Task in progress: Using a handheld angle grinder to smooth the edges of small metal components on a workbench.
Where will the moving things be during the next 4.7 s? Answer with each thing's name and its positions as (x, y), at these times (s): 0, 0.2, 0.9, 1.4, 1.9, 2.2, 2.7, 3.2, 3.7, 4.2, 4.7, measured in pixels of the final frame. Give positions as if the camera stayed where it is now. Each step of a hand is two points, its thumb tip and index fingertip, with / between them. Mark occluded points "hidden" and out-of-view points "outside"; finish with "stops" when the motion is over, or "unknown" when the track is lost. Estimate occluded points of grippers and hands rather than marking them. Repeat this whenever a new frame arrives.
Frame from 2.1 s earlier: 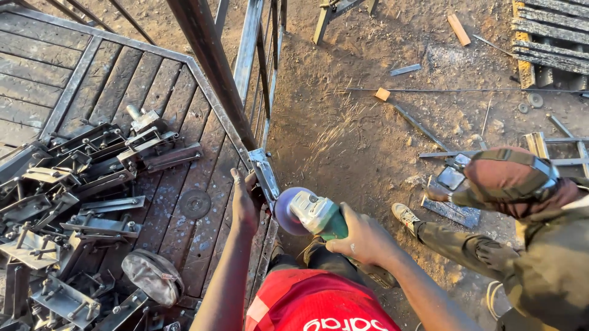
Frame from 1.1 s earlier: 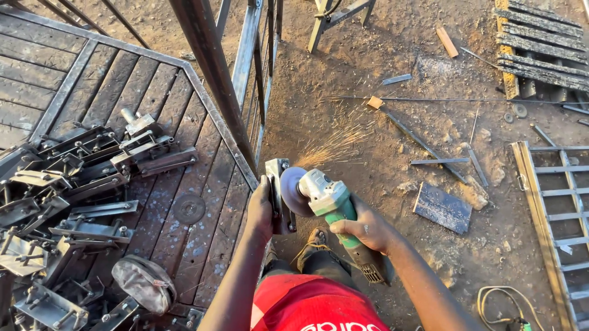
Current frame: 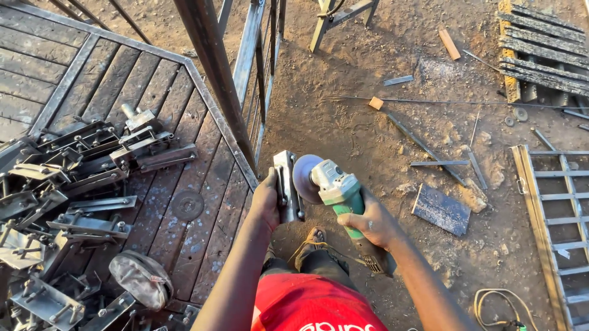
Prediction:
green angle grinder: (346, 202) (341, 209) (342, 213) (340, 209) (338, 211) (344, 214) (343, 206) (347, 195) (352, 193) stops
metal bracket with bolts: (287, 187) (283, 186) (281, 191) (280, 188) (270, 181) (268, 184) (274, 186) (286, 204) (287, 210) (285, 208) (287, 222)
left hand: (274, 164)/(288, 179) (273, 169)/(288, 177) (274, 175)/(285, 180) (268, 173)/(282, 178) (255, 167)/(270, 176) (250, 168)/(264, 177) (257, 161)/(269, 177) (281, 170)/(291, 197) (288, 176)/(296, 201) (288, 172)/(297, 201) (295, 190)/(297, 212)
right hand: (336, 220)/(343, 192) (330, 228)/(339, 198) (330, 233)/(338, 203) (326, 228)/(337, 197) (329, 231)/(340, 207) (330, 231)/(339, 206) (331, 223)/(341, 200) (332, 212)/(350, 192) (340, 212)/(359, 190) stops

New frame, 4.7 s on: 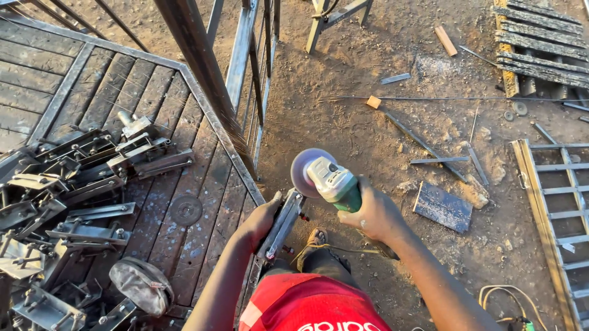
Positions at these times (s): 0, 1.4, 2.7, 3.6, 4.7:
green angle grinder: (344, 193) (330, 220) (338, 221) (337, 231) (329, 230)
metal bracket with bolts: (282, 225) (247, 167) (245, 167) (227, 228) (259, 182)
left hand: (289, 193)/(292, 215) (223, 146)/(239, 157) (224, 158)/(231, 162) (228, 234)/(209, 228) (270, 173)/(264, 178)
right hand: (332, 214)/(353, 188) (323, 245)/(331, 211) (324, 244)/(329, 215) (328, 245)/(337, 223) (329, 235)/(319, 239)

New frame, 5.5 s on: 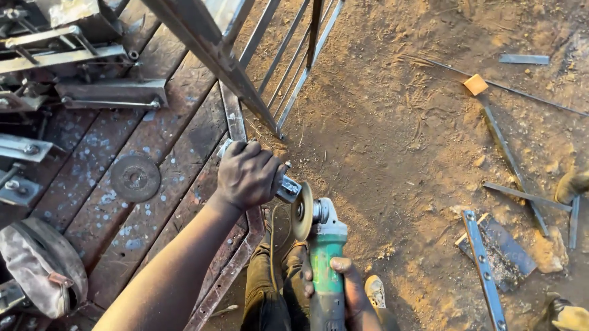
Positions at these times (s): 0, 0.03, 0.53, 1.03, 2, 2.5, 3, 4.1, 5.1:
green angle grinder: (326, 257) (328, 255) (336, 256) (332, 263) (339, 267) (318, 309) outside outside (289, 311)
metal bracket with bolts: (261, 172) (261, 172) (260, 172) (262, 172) (265, 172) (176, 175) (224, 241) stops
left hand: (284, 164)/(284, 158) (284, 164)/(281, 161) (285, 163)/(276, 166) (287, 164)/(275, 169) (286, 164)/(276, 170) (175, 175)/(164, 142) (235, 262)/(237, 236) (227, 234)/(232, 218) (231, 230)/(233, 228)
right hand: (331, 264)/(301, 253) (333, 262)/(305, 253) (334, 264)/(321, 250) (334, 272)/(309, 261) (342, 278)/(316, 268) unknown

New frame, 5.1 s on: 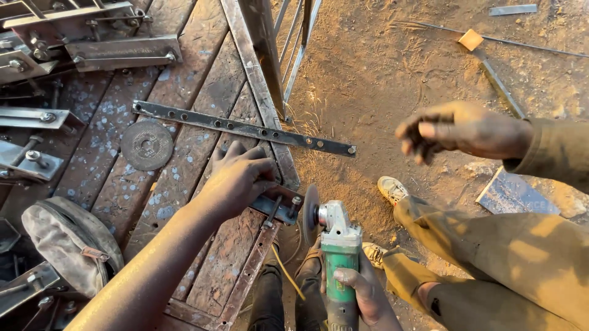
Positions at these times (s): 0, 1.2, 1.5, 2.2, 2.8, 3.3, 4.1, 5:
green angle grinder: (341, 260) (350, 257) (355, 276) (363, 254) (373, 278) (375, 293) (344, 282) (351, 269)
metal bracket with bolts: (264, 196) (265, 198) (266, 199) (267, 199) (252, 190) (231, 208) (268, 215) (268, 214)
left hand: (268, 185)/(269, 183) (270, 190)/(266, 180) (269, 188)/(266, 181) (272, 187)/(268, 180) (235, 183)/(236, 190) (230, 195)/(224, 168) (271, 205)/(266, 201) (270, 206)/(264, 200)
right hand: (337, 273)/(327, 249) (348, 271)/(341, 248) (352, 293)/(346, 255) (350, 269)/(364, 235) (360, 290)/(373, 255) (362, 302)/(376, 264) (340, 297)/(338, 269) (349, 284)/(343, 262)

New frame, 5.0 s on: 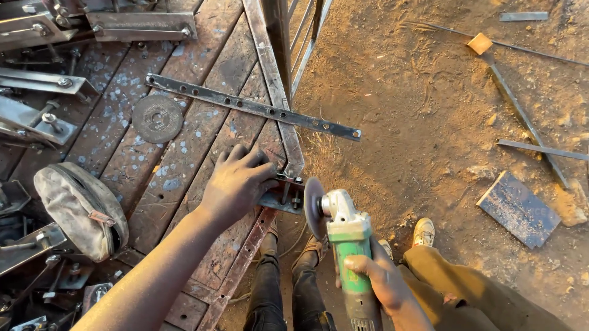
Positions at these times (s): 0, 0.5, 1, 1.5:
green angle grinder: (351, 248) (346, 263) (510, 319) outside
metal bracket with bolts: (272, 190) (275, 189) (259, 281) outside
left hand: (274, 183)/(270, 177) (267, 179)/(275, 165) (253, 269)/(252, 265) outside
right hand: (348, 262)/(342, 243) (346, 276)/(331, 258) outside/(469, 322) outside

